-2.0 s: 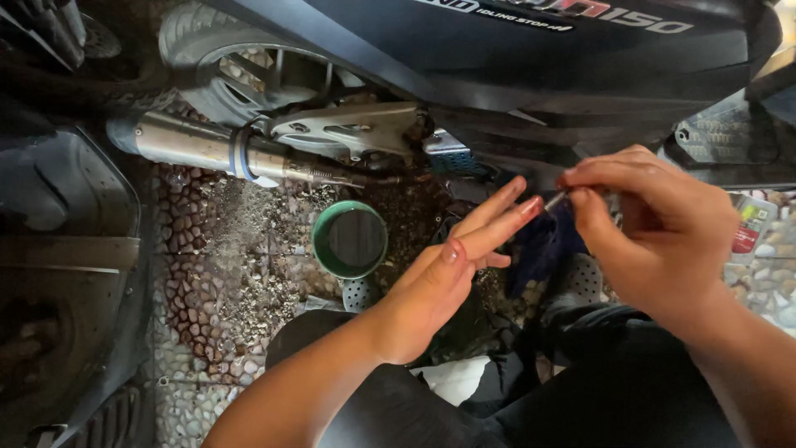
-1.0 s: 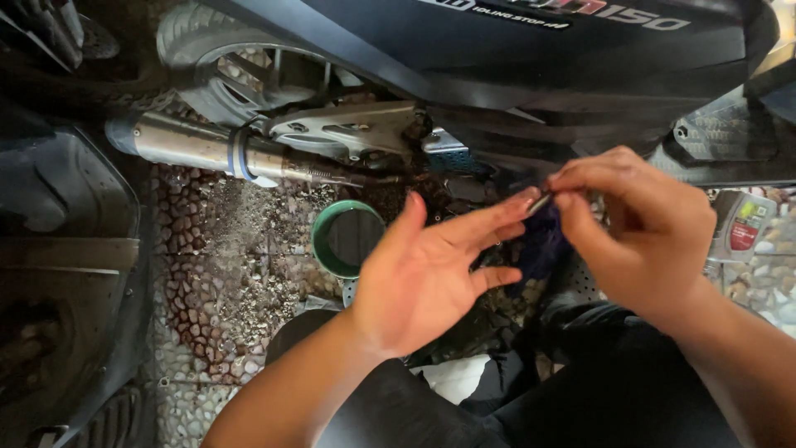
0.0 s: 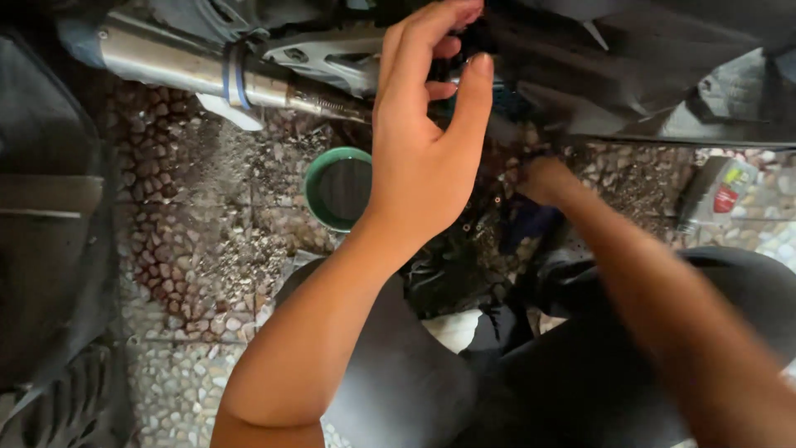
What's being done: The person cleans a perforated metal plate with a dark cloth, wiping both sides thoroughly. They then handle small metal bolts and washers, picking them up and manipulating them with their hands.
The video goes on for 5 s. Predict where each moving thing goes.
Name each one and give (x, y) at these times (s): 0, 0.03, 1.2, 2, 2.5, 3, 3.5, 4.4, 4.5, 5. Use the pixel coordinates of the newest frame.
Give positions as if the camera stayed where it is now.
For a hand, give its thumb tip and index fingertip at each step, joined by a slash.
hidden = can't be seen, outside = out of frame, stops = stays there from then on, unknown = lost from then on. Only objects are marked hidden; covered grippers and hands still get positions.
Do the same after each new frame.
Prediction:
perforated teal metal plate: (491, 94) (491, 94) (491, 94) (491, 94) (491, 94) (491, 94) (491, 94) (492, 101) (488, 113) (479, 138)
left hand: (484, 69)/(470, 24) (482, 67)/(467, 21) (449, 75)/(433, 32) (462, 96)/(453, 45) (418, 132)/(395, 81) (443, 183)/(429, 144) (454, 114)/(442, 100) (458, 124)/(434, 96) (459, 128)/(433, 102) (435, 148)/(431, 135)
right hand: (516, 184)/(525, 182) (513, 181)/(523, 177) (481, 201)/(497, 189) (490, 230)/(496, 224) (487, 241)/(490, 231) (483, 233)/(486, 227) (488, 218)/(490, 207) (495, 130)/(524, 103) (493, 134)/(515, 109) (514, 145)/(516, 142)

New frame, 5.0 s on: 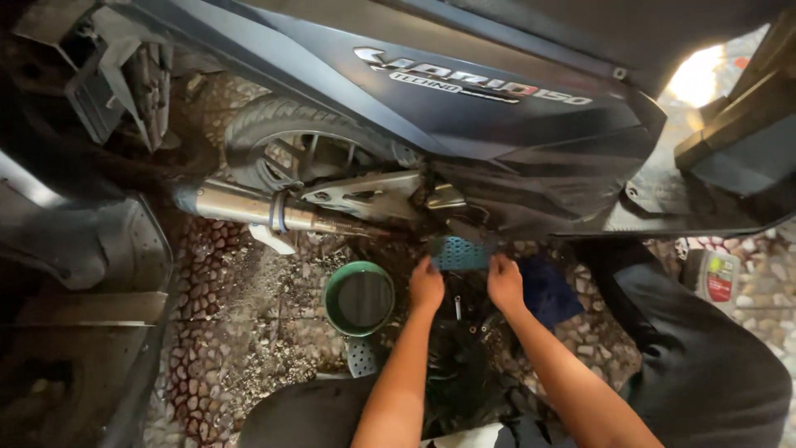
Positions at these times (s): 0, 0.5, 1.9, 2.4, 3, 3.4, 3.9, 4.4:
perforated teal metal plate: (463, 254) (468, 294) (473, 266) (441, 278) (442, 283) (436, 287) (449, 383) (485, 425)
left hand: (433, 265)/(430, 255) (416, 286)/(420, 288) (380, 242)/(387, 230) (403, 247)/(410, 219) (421, 250)/(432, 227) (440, 280)/(438, 217) (476, 357)/(480, 246) (509, 397)/(477, 261)
right hand: (496, 258)/(498, 255) (512, 317)/(499, 319) (538, 335)/(529, 342) (489, 328)/(486, 344) (479, 327)/(475, 343) (473, 325)/(463, 334) (477, 399)/(464, 402) (493, 419)/(481, 430)

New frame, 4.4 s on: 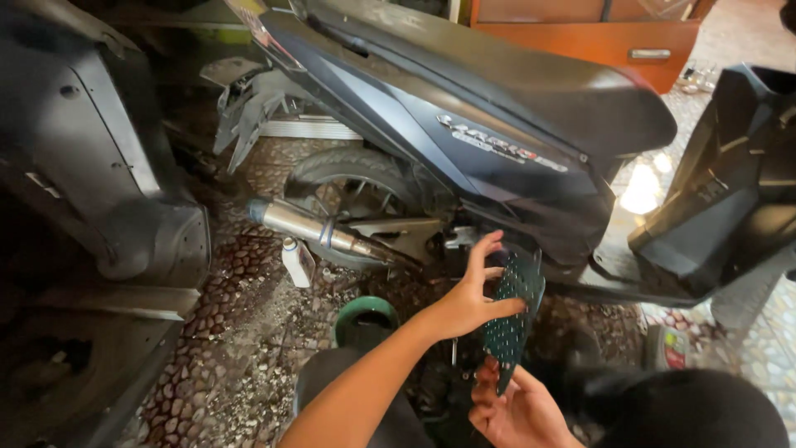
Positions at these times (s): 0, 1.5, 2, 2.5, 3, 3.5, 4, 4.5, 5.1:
perforated teal metal plate: (512, 311) (473, 232) (463, 239) (440, 249) (433, 246) (437, 246) (438, 247) (445, 252) (460, 238)
dark blue cloth: (521, 316) (521, 316) (521, 316) (521, 316) (521, 316) (521, 316) (533, 342) (493, 277) (537, 217)
left hand: (522, 311)/(502, 233) (489, 270)/(486, 202) (484, 262)/(470, 201) (464, 266)/(443, 207) (455, 257)/(430, 204) (457, 263)/(435, 205) (459, 265)/(437, 206) (463, 252)/(441, 206) (447, 207)/(455, 191)

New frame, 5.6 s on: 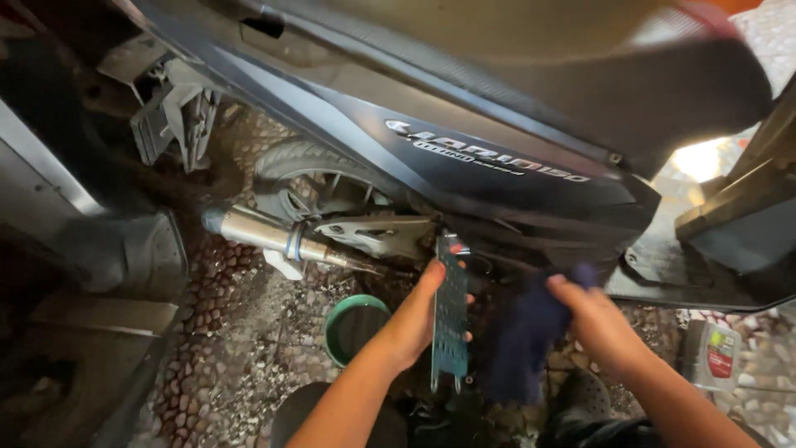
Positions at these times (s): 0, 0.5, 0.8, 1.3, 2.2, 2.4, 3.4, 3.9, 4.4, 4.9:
perforated teal metal plate: (449, 311) (439, 310) (472, 339) (475, 402) (470, 332) (474, 332) (480, 370) (471, 357) (432, 335) (450, 321)
dark blue cloth: (529, 333) (554, 288) (571, 298) (519, 261) (556, 277) (551, 274) (516, 257) (513, 256) (500, 255) (551, 295)
left hand: (436, 269)/(457, 256) (395, 262)/(451, 242) (443, 291)/(497, 275) (481, 332)/(498, 319) (443, 271)/(502, 277) (455, 283)/(499, 280) (477, 319)/(507, 306) (457, 307)/(500, 303) (401, 296)/(454, 303) (412, 275)/(486, 281)
right hand: (555, 290)/(549, 305) (614, 323)/(586, 299) (613, 292)/(573, 270) (521, 363)/(505, 314) (609, 254)/(573, 254) (627, 256)/(587, 242) (511, 347)/(499, 302) (511, 347)/(501, 293) (510, 345)/(485, 305) (618, 268)/(568, 255)

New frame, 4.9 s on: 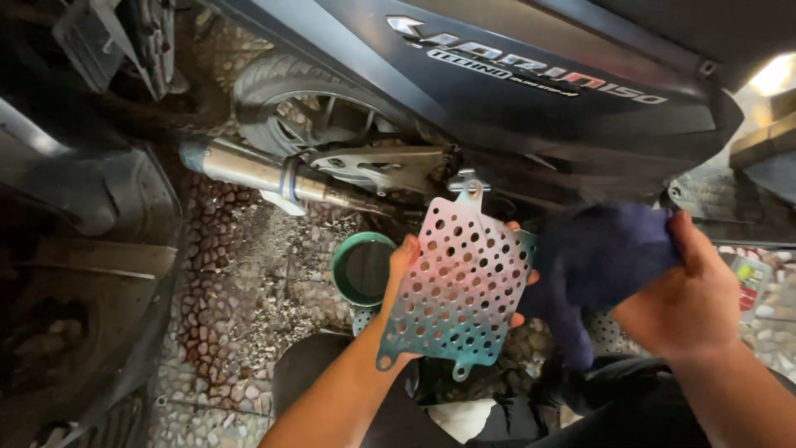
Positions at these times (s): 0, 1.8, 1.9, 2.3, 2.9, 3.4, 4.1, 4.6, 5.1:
perforated teal metal plate: (459, 284) (501, 323) (503, 323) (489, 300) (502, 309) (505, 329) (486, 294) (510, 316) (485, 309)
dark blue cloth: (597, 264) (570, 252) (595, 228) (556, 260) (572, 238) (543, 269) (633, 233) (555, 293) (502, 260)
left hand: (411, 230)/(503, 231) (480, 284)/(544, 273) (477, 284)/(504, 279) (443, 237)/(542, 251) (472, 253)/(549, 284) (480, 256)/(559, 295) (421, 226)/(549, 249) (488, 271)/(549, 299) (463, 250)/(530, 270)
right hand: (676, 210)/(607, 193) (587, 236)/(589, 247) (632, 217)/(624, 242) (568, 279)/(554, 239) (583, 224)/(581, 227) (530, 270)/(529, 263) (667, 192)/(643, 190) (571, 277)/(548, 268) (544, 284)/(505, 251)

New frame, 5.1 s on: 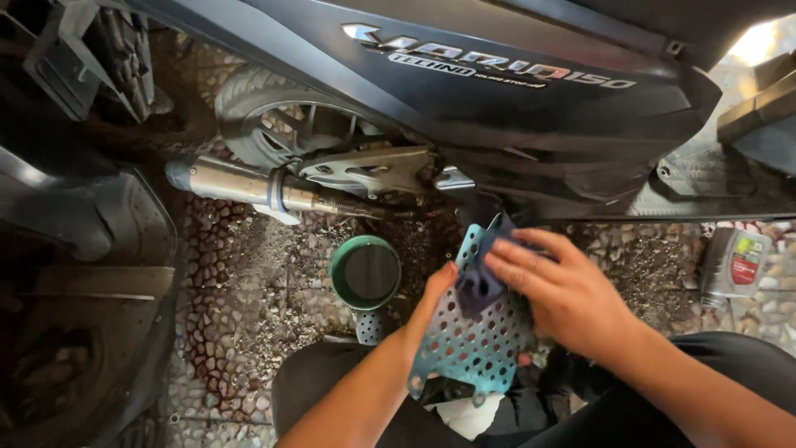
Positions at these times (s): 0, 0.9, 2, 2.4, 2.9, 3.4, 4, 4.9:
perforated teal metal plate: (473, 317) (488, 316) (483, 305) (470, 295) (479, 302) (470, 296) (505, 333) (492, 313)
dark blue cloth: (488, 268) (507, 247) (547, 262) (501, 281) (563, 247) (508, 271) (557, 274) (602, 227)
left hand: (449, 258)/(517, 277) (464, 261)/(524, 291) (456, 262)/(532, 279) (439, 259)/(498, 265) (450, 265)/(528, 276) (438, 267)/(498, 266) (492, 333)/(503, 246) (455, 285)/(488, 284)
right hand: (530, 291)/(490, 258) (532, 288)/(495, 258) (578, 261)/(560, 242) (513, 326)/(472, 305) (598, 246)/(580, 218) (511, 325)/(487, 284) (552, 286)/(553, 263) (623, 201)/(599, 206)

